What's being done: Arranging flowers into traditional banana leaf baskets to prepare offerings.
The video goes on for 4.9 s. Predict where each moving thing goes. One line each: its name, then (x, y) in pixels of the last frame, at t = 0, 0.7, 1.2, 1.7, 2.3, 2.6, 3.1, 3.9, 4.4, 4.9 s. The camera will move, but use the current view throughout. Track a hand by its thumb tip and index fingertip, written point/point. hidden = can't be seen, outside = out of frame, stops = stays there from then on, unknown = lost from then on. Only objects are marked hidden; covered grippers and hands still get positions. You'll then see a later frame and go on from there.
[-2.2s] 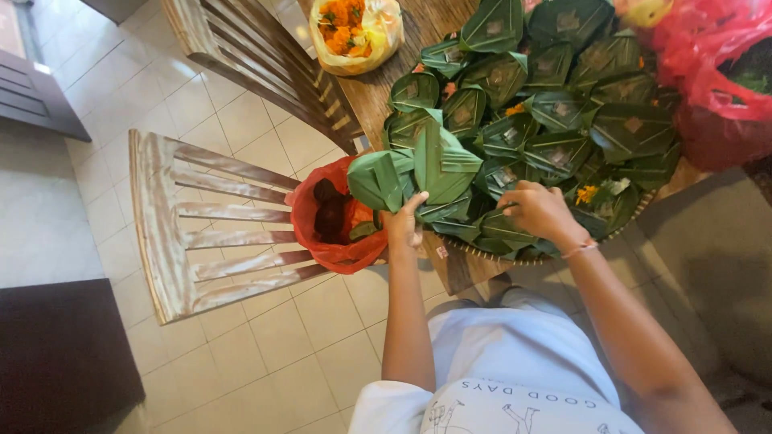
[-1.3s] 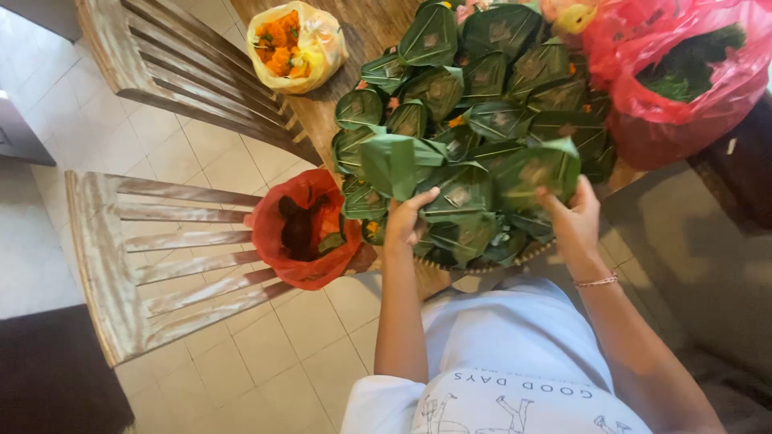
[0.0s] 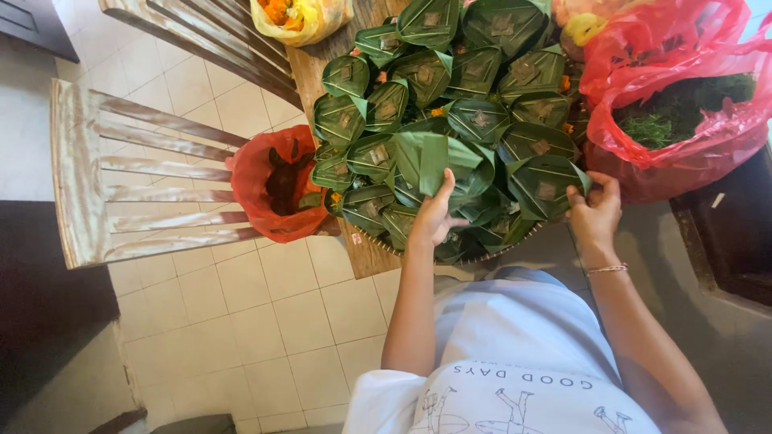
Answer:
folded banana leaf piece: (425, 160) (419, 174) (477, 163) (471, 168) (266, 222) (260, 225) hidden hidden hidden hidden
banana leaf basket: (549, 188) (529, 197) hidden hidden hidden hidden hidden hidden (522, 197) (522, 197)
banana leaf basket: (468, 176) (465, 188) (510, 204) (491, 214) hidden hidden hidden (463, 218) stops
left hand: (447, 173)/(443, 170) (442, 183)/(449, 186) (486, 187)/(489, 188) (469, 193)/(461, 178) (266, 237)/(278, 226) (246, 234)/(275, 238) (352, 150)/(371, 130) (634, 4)/outside (597, 21)/outside (596, 20)/outside
right hand: (566, 188)/(583, 175) (537, 197)/(576, 173) (551, 175)/(551, 172) (488, 183)/(484, 176) (306, 212)/(307, 200) (287, 193)/(286, 178) (425, 124)/(414, 107) outside (585, 16)/outside (595, 45)/(607, 42)

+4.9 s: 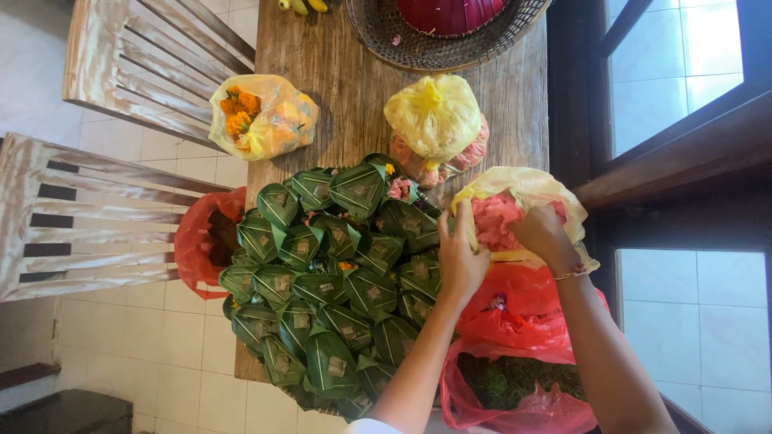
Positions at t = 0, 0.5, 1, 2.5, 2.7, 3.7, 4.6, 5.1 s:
open yellow bag of pink petals: (519, 217) (521, 216) (518, 217) (438, 253) stops
handful of pink petals: hidden hidden (505, 231) (307, 301) (305, 318) (291, 329) (292, 319) (286, 309)
left hand: (479, 246)/(459, 199) (484, 251)/(460, 198) (492, 217)/(491, 217) (289, 288)/(300, 291) (287, 296)/(298, 300) (280, 299)/(285, 316) (278, 288)/(286, 304) (274, 285)/(278, 299)
right hand: (512, 230)/(524, 230) (512, 222)/(517, 226) (524, 227)/(526, 213) (263, 352)/(251, 338) (277, 344)/(276, 334) (280, 356)/(276, 355) (308, 311)/(305, 304) (298, 318)/(292, 311)

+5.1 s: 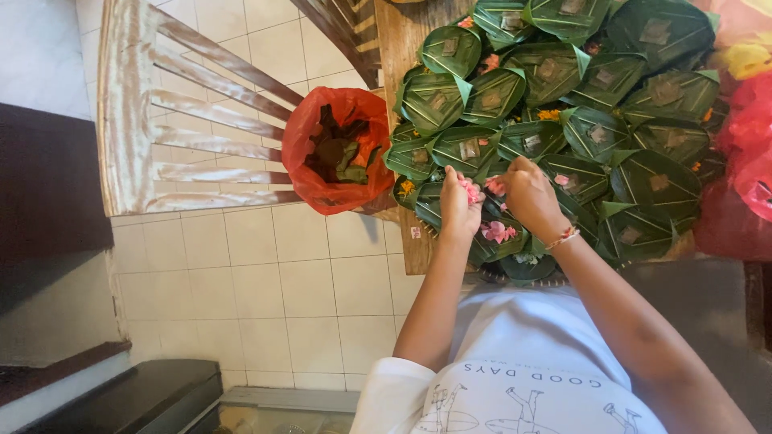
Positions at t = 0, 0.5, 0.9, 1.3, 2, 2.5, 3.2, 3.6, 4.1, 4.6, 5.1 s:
handful of pink petals: (470, 190) (457, 196) (433, 208) (449, 202) (542, 177) (534, 188) (577, 189) (558, 202) (623, 195) (634, 203) hidden
left hand: (448, 166)/(460, 179) (430, 177)/(447, 180) (407, 195)/(421, 202) (432, 183)/(440, 194) (544, 153)/(543, 172) (527, 162)/(534, 178) (522, 167)/(545, 182) (528, 174)/(540, 167) (570, 155)/(596, 148) (580, 161)/(596, 171) (613, 133)/(621, 141)
right hand: (508, 187)/(496, 181) (458, 197)/(452, 188) (454, 199)/(451, 199) (463, 196)/(460, 192) (575, 169)/(570, 159) (573, 169)/(569, 163) (584, 193)/(580, 183) (575, 204)/(567, 194) (628, 201)/(630, 184) (639, 216)/(645, 194) (673, 184)/(674, 172)

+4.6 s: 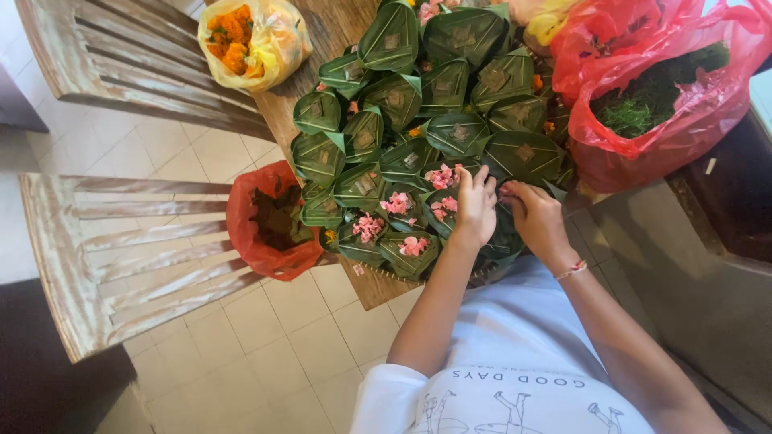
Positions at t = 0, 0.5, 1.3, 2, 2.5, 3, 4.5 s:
handful of pink petals: hidden hidden (525, 5) outside (480, 125) (458, 177) (459, 167)
left hand: (458, 168)/(486, 166) (466, 140)/(488, 137) outside outside (447, 125)/(473, 121) (422, 176)/(445, 178) (425, 157)/(445, 163)
right hand: (515, 202)/(509, 183) (520, 169)/(517, 159) (531, 9)/outside outside (502, 110)/(486, 99) (493, 150)/(487, 146) (468, 124)/(460, 119)

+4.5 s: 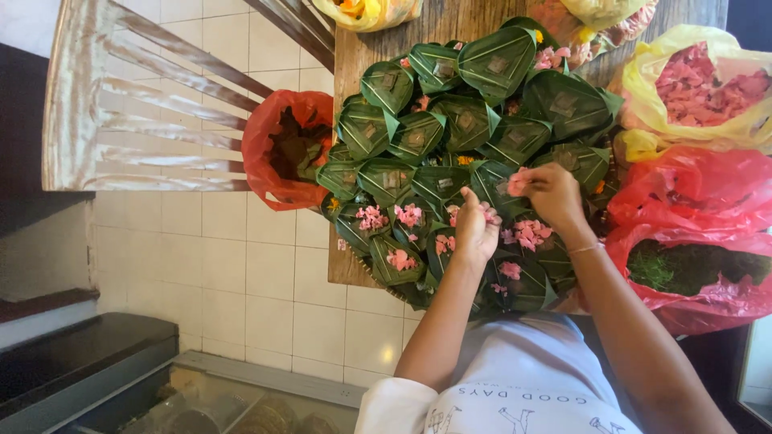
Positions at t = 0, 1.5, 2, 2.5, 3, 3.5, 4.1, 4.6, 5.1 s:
handful of pink petals: (489, 215) (502, 196) (481, 200) (441, 190) (445, 184) hidden hidden hidden hidden
handful of pink petals: hidden hidden hidden hidden hidden hidden (631, 103) (641, 96) (659, 96)
left hand: (464, 187)/(479, 203) (500, 196)/(509, 183) (480, 187)/(488, 174) (396, 187)/(433, 178) (407, 183)/(439, 177) (555, 137)/(568, 128) (629, 86)/(622, 97) (628, 78)/(644, 78) (640, 89)/(633, 91)
right hand: (522, 184)/(517, 175) (552, 201)/(545, 194) (489, 206)/(485, 188) (452, 186)/(441, 179) (452, 187)/(448, 181) (635, 126)/(630, 119) (640, 120)/(642, 118) (635, 109)/(636, 107) (683, 104)/(682, 103)

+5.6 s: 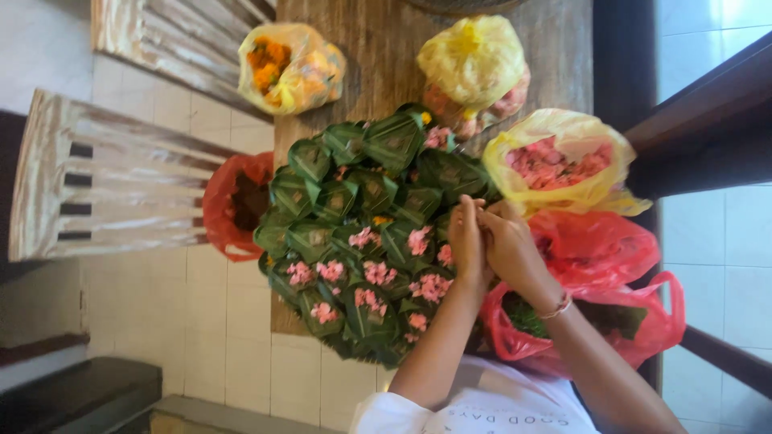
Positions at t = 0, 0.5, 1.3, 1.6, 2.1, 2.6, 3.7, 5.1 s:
handful of pink petals: (480, 211) (434, 236) (436, 237) (445, 235) (442, 225) (431, 233) (445, 202) (377, 206)
left hand: (468, 199)/(484, 203) (399, 218)/(422, 234) (422, 219)/(427, 230) (431, 216)/(437, 224) (421, 211)/(436, 221) (406, 219)/(415, 225) (423, 193)/(440, 194) (357, 197)/(369, 204)
right hand: (488, 229)/(475, 213) (445, 245)/(432, 235) (468, 225)/(461, 219) (464, 223)/(458, 217) (433, 232)/(426, 222) (432, 198)/(423, 195) (437, 190)/(435, 185) (372, 192)/(368, 186)

